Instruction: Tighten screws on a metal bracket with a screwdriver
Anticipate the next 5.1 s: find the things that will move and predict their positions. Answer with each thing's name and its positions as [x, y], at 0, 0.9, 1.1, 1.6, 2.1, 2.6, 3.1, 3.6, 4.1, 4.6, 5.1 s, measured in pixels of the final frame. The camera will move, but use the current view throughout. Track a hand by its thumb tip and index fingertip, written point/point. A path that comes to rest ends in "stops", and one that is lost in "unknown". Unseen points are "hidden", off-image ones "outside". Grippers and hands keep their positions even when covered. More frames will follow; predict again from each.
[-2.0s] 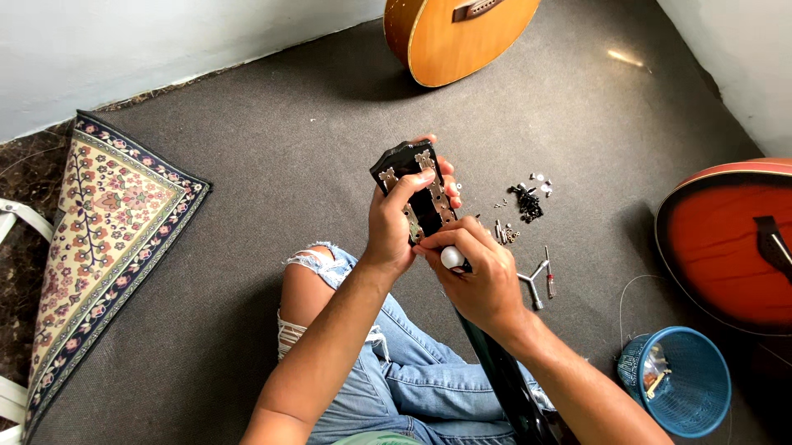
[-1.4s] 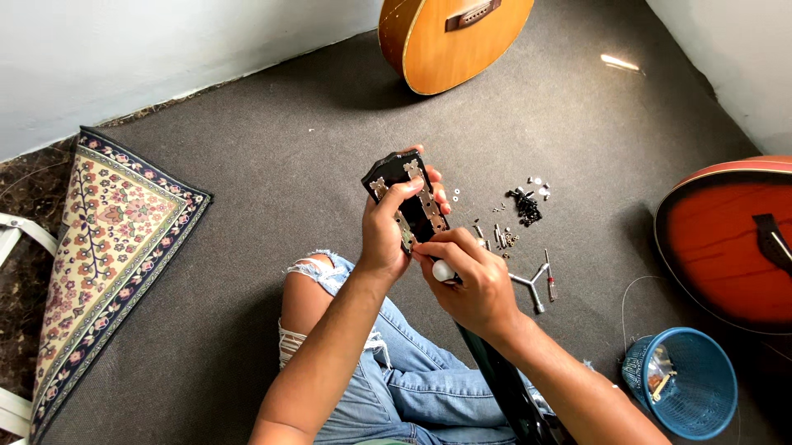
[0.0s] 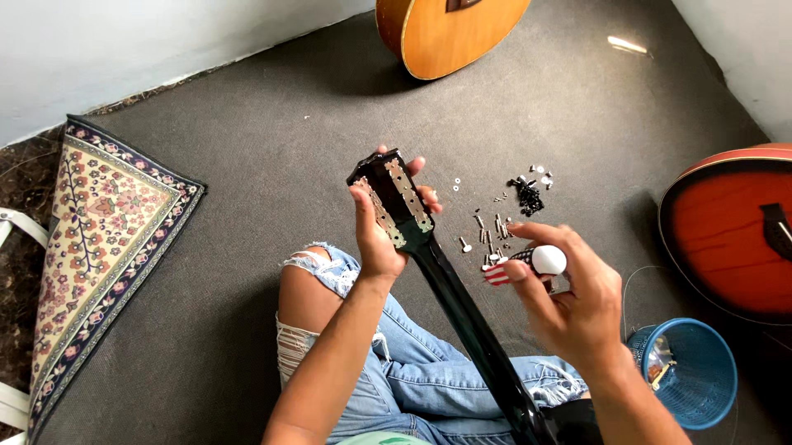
screwdriver with American flag handle: [522, 265] [461, 265] [458, 264] [457, 266] [438, 280] [427, 281] [443, 271] [435, 268] [429, 261] [434, 263] [433, 269]
left hand: [353, 192]/[386, 153] [335, 184]/[402, 163] [336, 183]/[402, 164] [336, 183]/[409, 165] [340, 180]/[419, 166] [340, 179]/[412, 168] [340, 179]/[420, 170] [344, 177]/[423, 170] [341, 177]/[421, 170] stops
right hand: [510, 264]/[517, 234] [458, 272]/[472, 252] [454, 272]/[469, 251] [453, 273]/[467, 253] [431, 304]/[435, 272] [437, 307]/[420, 288] [441, 288]/[446, 258] [421, 286]/[441, 261] [430, 269]/[431, 245] [439, 284]/[442, 238] [434, 280]/[436, 251]

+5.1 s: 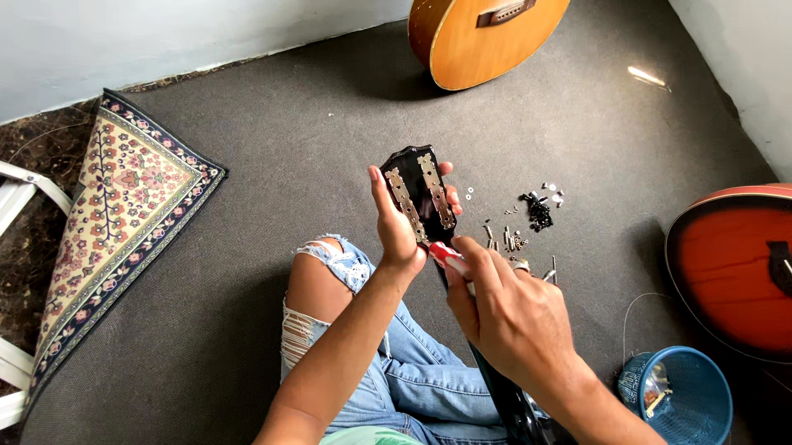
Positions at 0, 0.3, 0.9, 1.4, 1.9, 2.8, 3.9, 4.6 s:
right hand: [454, 272]/[458, 245] [457, 276]/[462, 248] [456, 271]/[463, 247] [456, 285]/[466, 244] [454, 275]/[476, 252] [439, 279]/[456, 263] [444, 283]/[456, 260] [441, 281]/[463, 256]

